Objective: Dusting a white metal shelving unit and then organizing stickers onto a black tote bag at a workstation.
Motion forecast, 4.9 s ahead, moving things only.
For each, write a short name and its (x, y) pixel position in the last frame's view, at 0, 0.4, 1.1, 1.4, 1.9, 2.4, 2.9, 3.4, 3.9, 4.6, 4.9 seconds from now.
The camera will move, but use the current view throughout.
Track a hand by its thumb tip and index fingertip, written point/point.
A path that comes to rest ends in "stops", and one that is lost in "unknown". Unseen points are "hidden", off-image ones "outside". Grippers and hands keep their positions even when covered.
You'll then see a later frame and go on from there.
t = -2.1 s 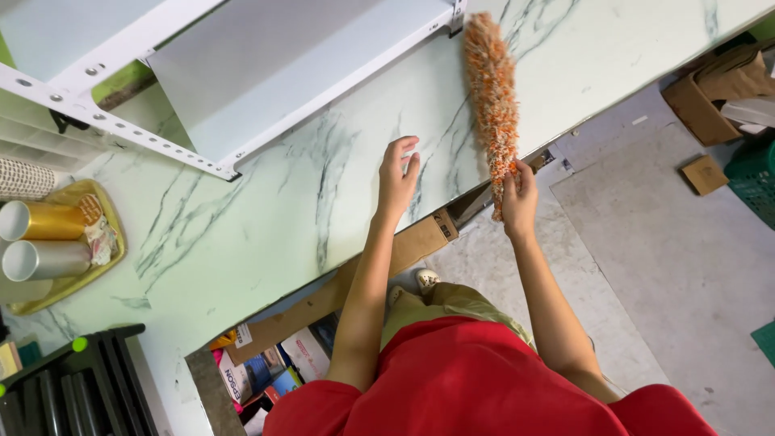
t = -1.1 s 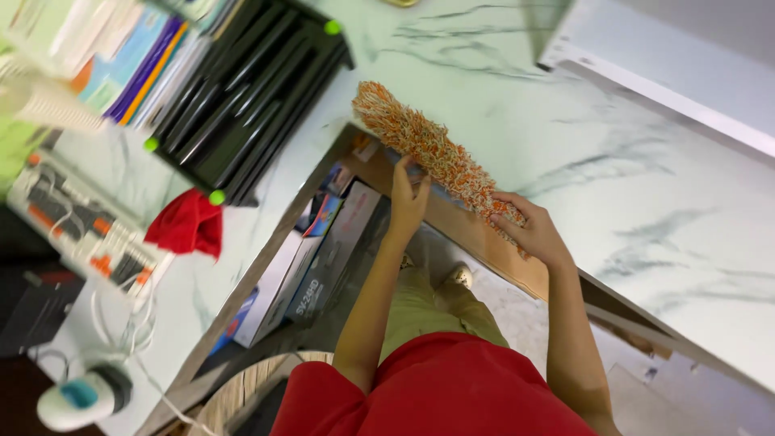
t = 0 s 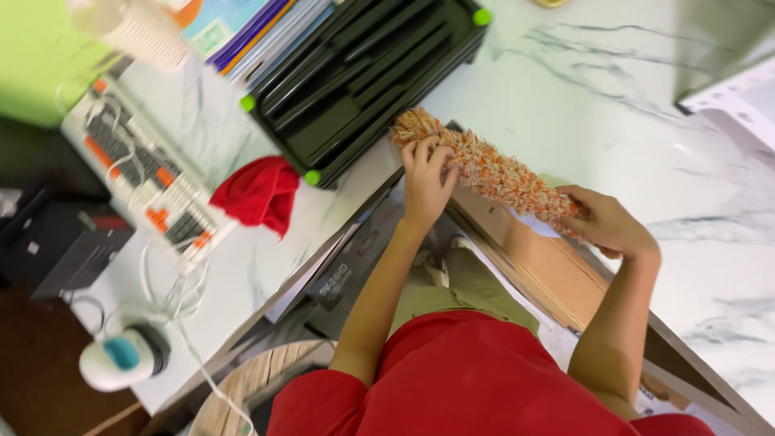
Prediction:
orange and white fluffy duster: (496, 177) (572, 134) (539, 79) (544, 76) (556, 95) stops
stack of colorful stickers: outside outside outside outside outside outside outside outside outside (562, 0) outside
left hand: (456, 168)/(451, 154) (544, 127)/(545, 111) (548, 120)/(548, 98) (557, 67)/(559, 46) outside outside outside outside outside (570, 9)/outside (562, 10)/outside
right hand: (560, 220)/(558, 195) (647, 190)/(648, 177) (600, 119)/(598, 88) (576, 77)/(571, 51) outside outside outside outside outside outside outside

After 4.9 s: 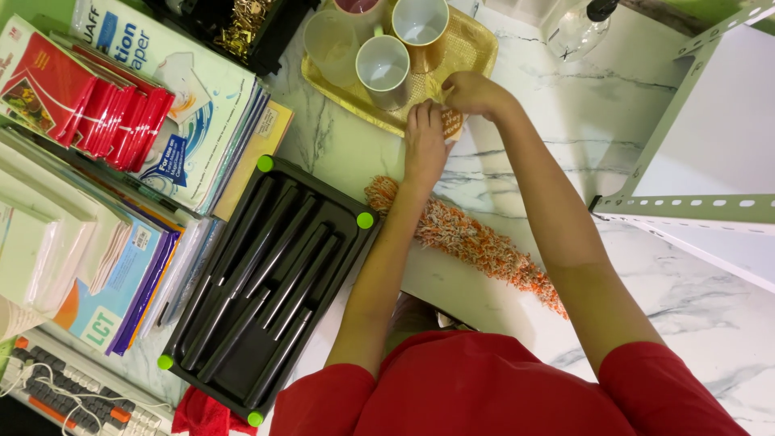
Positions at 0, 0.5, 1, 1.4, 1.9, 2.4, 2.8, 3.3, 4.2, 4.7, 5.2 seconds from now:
stack of colorful stickers: (449, 122) (434, 118) (433, 122) (427, 121) (430, 120) (458, 167) (417, 268) (314, 412) outside outside outside
left hand: (451, 141)/(437, 103) (426, 131)/(422, 94) (427, 131)/(423, 96) (423, 125)/(424, 99) (425, 116)/(431, 112) (454, 161)/(464, 148) (428, 255)/(426, 233) (325, 386)/(325, 369) outside outside outside
right hand: (450, 102)/(446, 89) (454, 95)/(442, 88) (444, 150)/(436, 115) (440, 147)/(434, 138) (447, 121)/(446, 108) (478, 164)/(479, 151) (439, 268)/(422, 258) (319, 417)/(300, 412) outside outside outside

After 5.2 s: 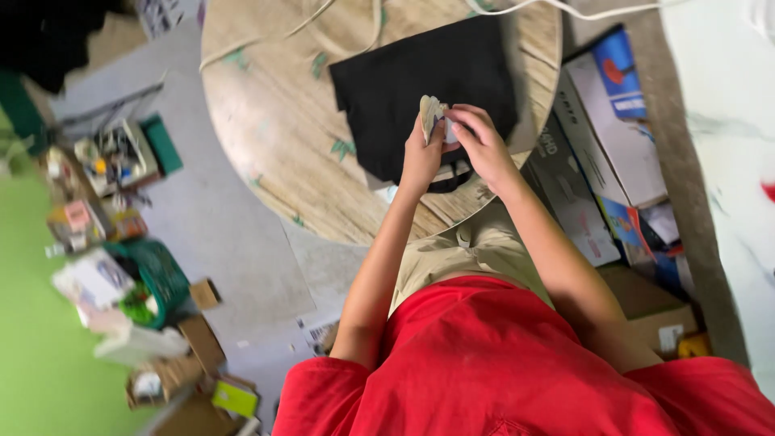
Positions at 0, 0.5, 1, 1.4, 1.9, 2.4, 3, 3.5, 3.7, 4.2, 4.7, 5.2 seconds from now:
stack of colorful stickers: (434, 120) (531, 100) (435, 107) (337, 115) (312, 71) (299, 66) (304, 60) stops
small clear plastic strip: hidden hidden hidden hidden hidden hidden hidden (288, 84) (299, 83) (298, 83) (306, 82) (306, 85)
left hand: (441, 121)/(444, 106) (541, 103)/(546, 98) (441, 106)/(434, 91) (332, 124)/(312, 98) (308, 85)/(269, 49) (301, 84)/(266, 62) (294, 83)/(291, 81) (294, 85)/(290, 80) (295, 85)/(286, 77) (289, 87)/(292, 84) (287, 87)/(294, 83) (296, 94)/(297, 91)
right hand: (456, 127)/(447, 113) (560, 112)/(556, 97) (451, 105)/(442, 89) (324, 118)/(323, 99) (308, 71)/(304, 52) (292, 42)/(286, 33) (307, 45)/(297, 26) (293, 77)/(286, 58) (301, 81)/(299, 63) (302, 77)/(299, 72) (318, 75)/(319, 63) (323, 70)/(322, 66)

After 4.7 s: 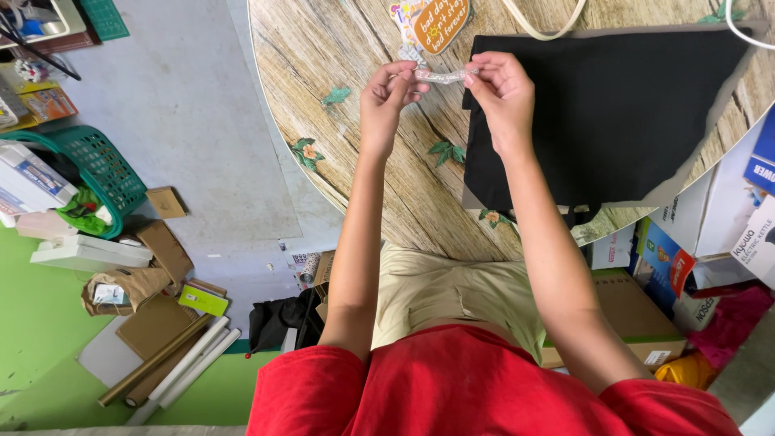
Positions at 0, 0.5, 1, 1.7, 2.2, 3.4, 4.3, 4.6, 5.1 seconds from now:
black tote bag: (596, 116) (596, 116) (596, 116) (587, 139) (588, 137) (595, 161) (588, 150) (615, 139) (600, 173)
left hand: (405, 72)/(414, 63) (404, 72)/(404, 65) (430, 86)/(430, 79) (517, 120)/(502, 84) (517, 162)/(520, 139) (495, 162)/(483, 139) (480, 212)/(477, 191) (494, 188)/(482, 180) (482, 188)/(472, 177)
right hand: (468, 77)/(475, 59) (476, 71)/(475, 63) (523, 89)/(523, 82) (587, 125)/(602, 108) (695, 82)/(730, 69) (709, 159)/(697, 130) (645, 216)/(645, 189) (697, 164)/(695, 168) (717, 159)/(730, 135)

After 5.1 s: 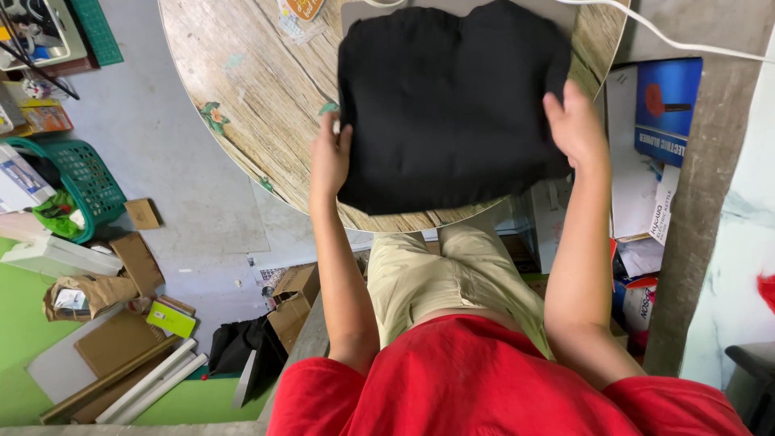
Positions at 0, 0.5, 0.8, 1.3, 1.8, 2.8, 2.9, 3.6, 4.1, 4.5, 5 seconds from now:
black tote bag: (451, 109) (441, 124) (445, 122) (439, 150) (434, 96) (442, 101) (449, 106) (451, 115) (454, 104) (451, 93) (451, 93)
left hand: (348, 126)/(340, 117) (356, 82)/(337, 65) (396, 36)/(390, 19) (410, 57)/(388, 49) outside (361, 96)/(353, 75) (369, 100)/(361, 80) (379, 37)/(369, 7) outside (324, 103)/(321, 87) (333, 138)/(324, 120)
right hand: (550, 92)/(562, 72) (519, 63)/(552, 24) (479, 27)/(509, 12) (473, 58)/(470, 21) outside (526, 71)/(521, 41) (534, 77)/(526, 48) (469, 73)/(471, 37) (386, 51)/(371, 9) (336, 115)/(331, 103) (336, 140)/(333, 132)

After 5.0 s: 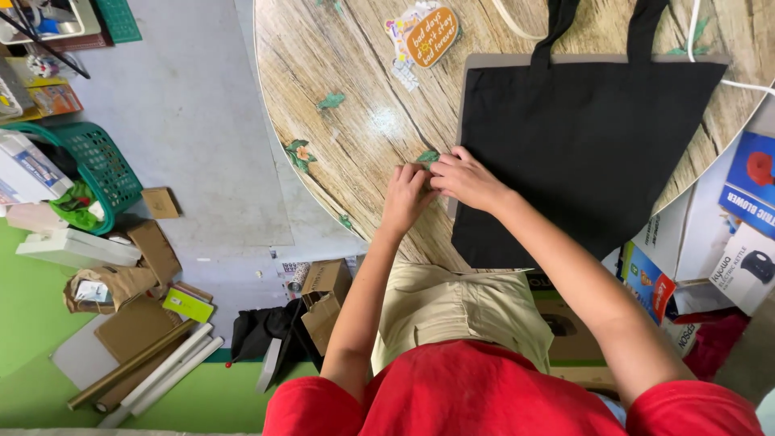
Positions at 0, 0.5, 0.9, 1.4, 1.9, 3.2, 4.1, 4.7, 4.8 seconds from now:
stack of colorful stickers: (425, 39) (425, 39) (425, 39) (425, 39) (415, 38) (401, 53) (420, 64) (494, 96) (528, 115)
left hand: (436, 193)/(431, 176) (434, 202)/(429, 184) (433, 198)/(428, 184) (436, 198)/(427, 186) (412, 81)/(381, 39) (407, 76)/(391, 40) (413, 79)/(400, 49) (474, 101)/(481, 84) (510, 116)/(517, 102)
right hand: (441, 197)/(440, 190) (442, 190)/(439, 183) (440, 192)/(440, 187) (441, 189)/(437, 183) (413, 70)/(424, 63) (409, 65)/(409, 27) (414, 80)/(425, 44) (494, 111)/(507, 86) (534, 128)/(549, 110)

